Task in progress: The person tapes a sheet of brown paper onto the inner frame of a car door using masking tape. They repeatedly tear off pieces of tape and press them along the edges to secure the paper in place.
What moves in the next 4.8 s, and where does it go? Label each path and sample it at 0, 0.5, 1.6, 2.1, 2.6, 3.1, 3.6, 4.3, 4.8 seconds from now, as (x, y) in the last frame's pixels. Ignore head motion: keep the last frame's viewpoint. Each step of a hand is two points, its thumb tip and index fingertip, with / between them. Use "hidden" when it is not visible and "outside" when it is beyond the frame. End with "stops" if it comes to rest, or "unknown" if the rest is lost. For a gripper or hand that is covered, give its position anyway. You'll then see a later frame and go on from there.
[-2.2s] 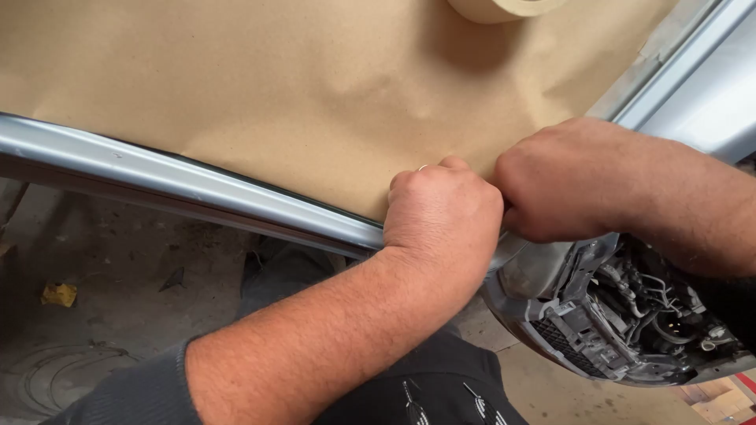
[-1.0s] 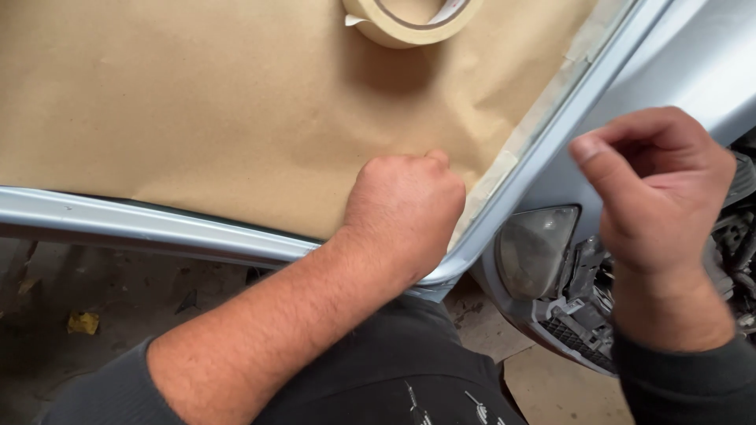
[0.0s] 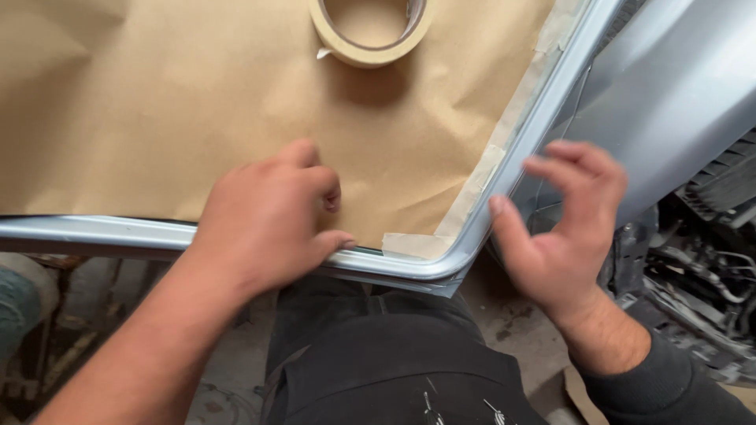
short strip of masking tape: hidden (377, 290) (380, 289) (382, 284) (389, 285) (395, 284) (372, 280) (389, 302) (389, 302)
left hand: (339, 242)/(322, 214) (364, 341)/(357, 283) (332, 318)/(341, 302) (335, 316)/(347, 292) (349, 312)/(349, 301) (364, 311)/(351, 291) (349, 308)/(339, 275) (342, 354)/(323, 325) (360, 421)/(348, 375)
right hand: (501, 200)/(530, 163) (401, 358)/(393, 341) (412, 314)/(417, 311) (418, 313)/(427, 309) (428, 313)/(446, 313) (428, 306)/(450, 310) (403, 308)/(431, 297) (428, 324)/(445, 313) (413, 360)/(440, 333)

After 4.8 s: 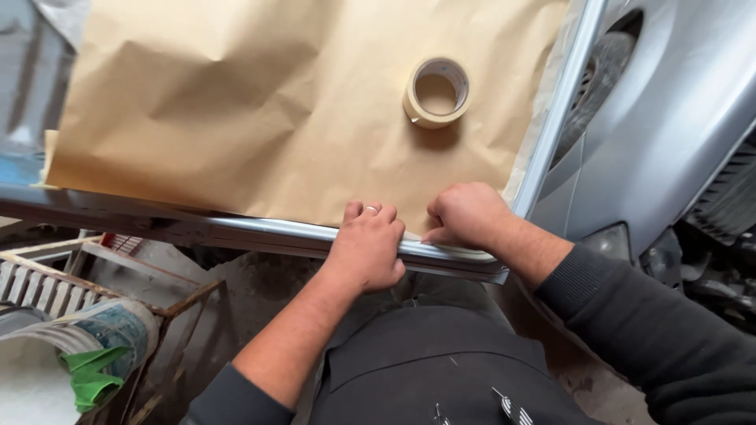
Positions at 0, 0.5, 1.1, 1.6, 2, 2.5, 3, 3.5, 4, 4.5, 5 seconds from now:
roll of beige masking tape: (437, 92) (437, 92) (527, 227) outside outside outside outside (624, 419) (445, 398) (460, 126) (442, 43)
long strip of masking tape: hidden hidden hidden hidden hidden hidden hidden (482, 389) (360, 367) (287, 291) (357, 181)
left hand: (394, 263)/(390, 238) (415, 290)/(384, 255) (417, 349)/(387, 327) outside/(519, 411) outside outside/(517, 417) (544, 420)/(551, 411) (446, 412)/(441, 409) (294, 351)/(295, 352) (293, 278)/(222, 266) (334, 184)/(312, 171)
right hand: (431, 243)/(451, 230) (473, 269)/(480, 257) (483, 238)/(488, 229) outside/(550, 413) outside outside outside (527, 359)/(516, 349) (435, 370)/(442, 364) (466, 149)/(442, 112) (400, 193)/(401, 188)

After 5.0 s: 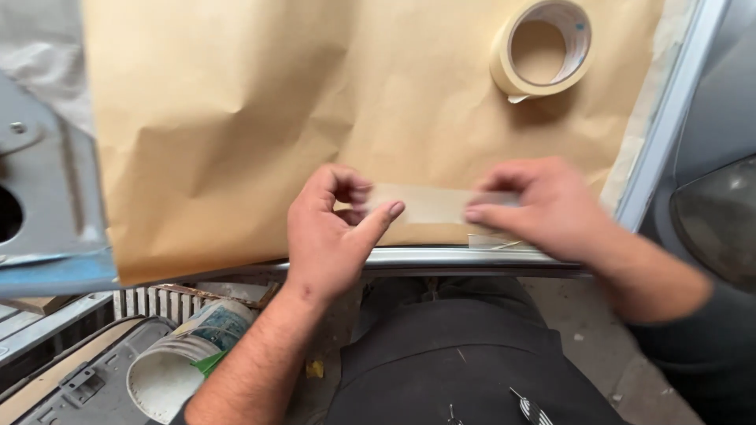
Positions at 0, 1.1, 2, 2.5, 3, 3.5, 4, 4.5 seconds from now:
long strip of masking tape: (421, 204) (440, 185) (436, 190) (439, 191) (441, 190) (443, 188) stops
left hand: (393, 209)/(366, 192) (387, 186)/(396, 183) (378, 195)/(387, 157) (379, 195)/(395, 158) (385, 192)/(401, 155) (386, 191)/(399, 156) (386, 190)/(397, 154) (391, 194)/(402, 164)
right hand: (473, 219)/(474, 212) (475, 194)/(470, 173) (493, 198)/(490, 190) (492, 203)/(488, 199) (493, 204)/(494, 203) (499, 202)/(495, 197) (500, 198)/(500, 191) (500, 204)/(502, 195)

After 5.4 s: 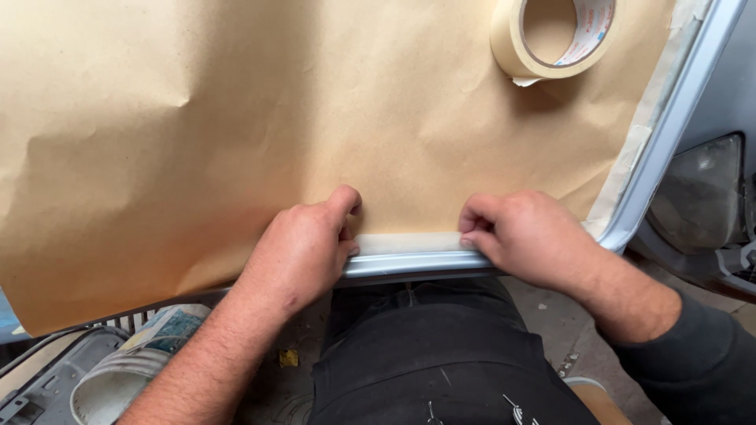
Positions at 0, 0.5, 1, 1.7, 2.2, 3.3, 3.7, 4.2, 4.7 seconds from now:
long strip of masking tape: (409, 243) (413, 240) (418, 239) outside outside stops
left hand: (348, 252)/(352, 214) (351, 250)/(358, 217) (357, 241)/(356, 206) (394, 265)/(390, 257) (338, 281)/(345, 296) outside/(352, 422) outside outside outside
right hand: (473, 245)/(474, 235) (478, 246)/(481, 238) (479, 240)/(488, 246) (406, 264)/(442, 250) (483, 287)/(504, 268) (562, 395)/(590, 391) outside outside outside

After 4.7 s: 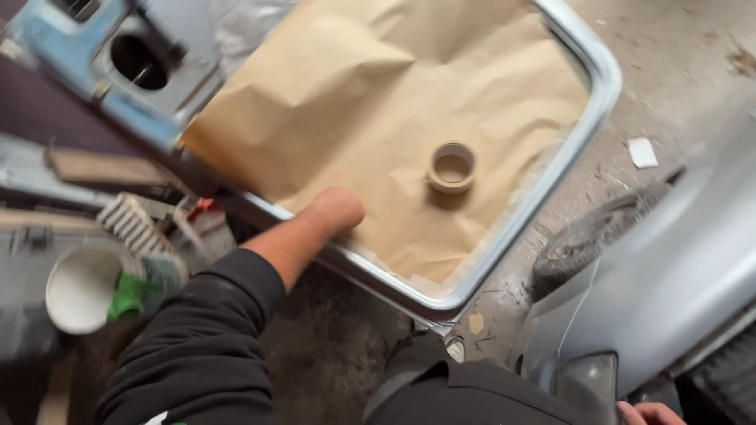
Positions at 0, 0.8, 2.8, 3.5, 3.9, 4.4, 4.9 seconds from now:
roll of beige masking tape: (451, 169) (451, 169) (386, 185) (532, 69) (570, 43) (554, 79) (453, 78)
strip of masking tape: hidden hidden hidden hidden hidden (579, 120) (510, 262)
left hand: (347, 220)/(343, 218) (338, 231)/(301, 228) (412, 191)/(394, 198) (513, 119)/(505, 118) (553, 100)/(552, 98) (593, 144)/(593, 147) (528, 274)/(527, 291)
right hand: (624, 399)/(629, 412) (527, 265)/(534, 273) (543, 104)/(501, 80) (550, 77)/(533, 55) (613, 16)/(547, 41) (565, 90)/(563, 96) (494, 75)/(493, 64)

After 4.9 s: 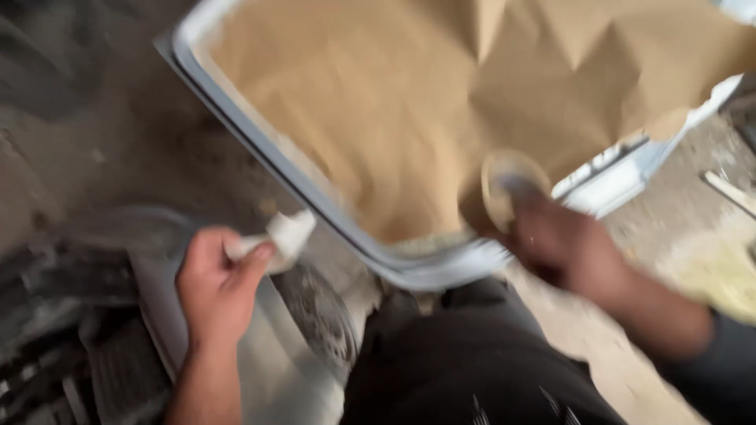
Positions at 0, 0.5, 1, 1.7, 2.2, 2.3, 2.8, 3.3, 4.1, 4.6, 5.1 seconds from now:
roll of beige masking tape: (513, 192) (492, 125) (489, 117) stops
strip of masking tape: (279, 237) (415, 219) (433, 226) (435, 237) (444, 242) (448, 244) (452, 245) (454, 246) (456, 248) (463, 247) (463, 247)
left hand: (262, 254)/(241, 250) (397, 230)/(382, 224) (412, 237)/(404, 231) (403, 238)/(399, 234) (412, 251)/(410, 248) (412, 258)/(413, 250) (423, 255)/(417, 256) (418, 258)/(411, 265) (419, 258)/(408, 267) (444, 244)/(438, 248) (426, 262)/(430, 264)
right hand: (502, 242)/(517, 243) (463, 170)/(467, 153) (468, 197)/(464, 221) (471, 235)/(470, 217) (480, 237)/(476, 221) (482, 236)/(478, 225) (484, 237)/(482, 228) (492, 233)/(490, 223) (497, 236)/(497, 226) (471, 237)/(487, 218) (504, 233)/(517, 222)

